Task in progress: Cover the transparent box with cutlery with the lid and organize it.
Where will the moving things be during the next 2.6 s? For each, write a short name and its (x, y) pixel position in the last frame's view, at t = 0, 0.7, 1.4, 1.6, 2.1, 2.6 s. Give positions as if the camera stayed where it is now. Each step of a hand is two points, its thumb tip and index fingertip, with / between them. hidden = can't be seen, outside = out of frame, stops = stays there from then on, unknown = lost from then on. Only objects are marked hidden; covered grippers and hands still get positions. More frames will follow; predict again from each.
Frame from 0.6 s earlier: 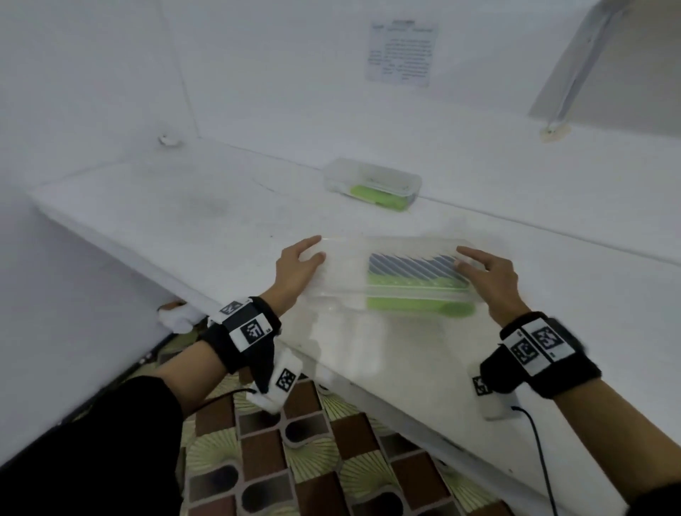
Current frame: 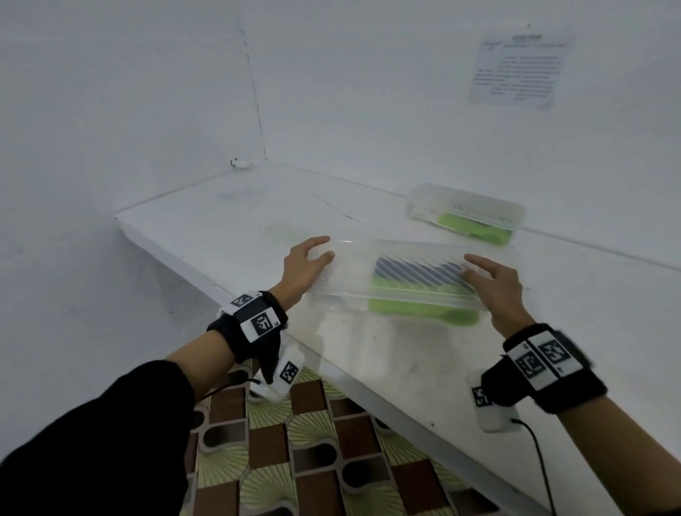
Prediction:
transparent lidded box with green cutlery: (396, 282) (429, 235) (457, 196) (461, 192) (465, 188) (464, 187)
left hand: (333, 251)/(330, 236) (381, 209)/(378, 198) (424, 174)/(421, 170) (429, 170)/(428, 167) (433, 164)/(427, 162) (431, 173)/(416, 167)
right hand: (461, 268)/(465, 254) (481, 230)/(490, 220) (493, 195)/(511, 193) (491, 193)/(515, 190) (501, 186)/(526, 185) (509, 189)/(533, 194)

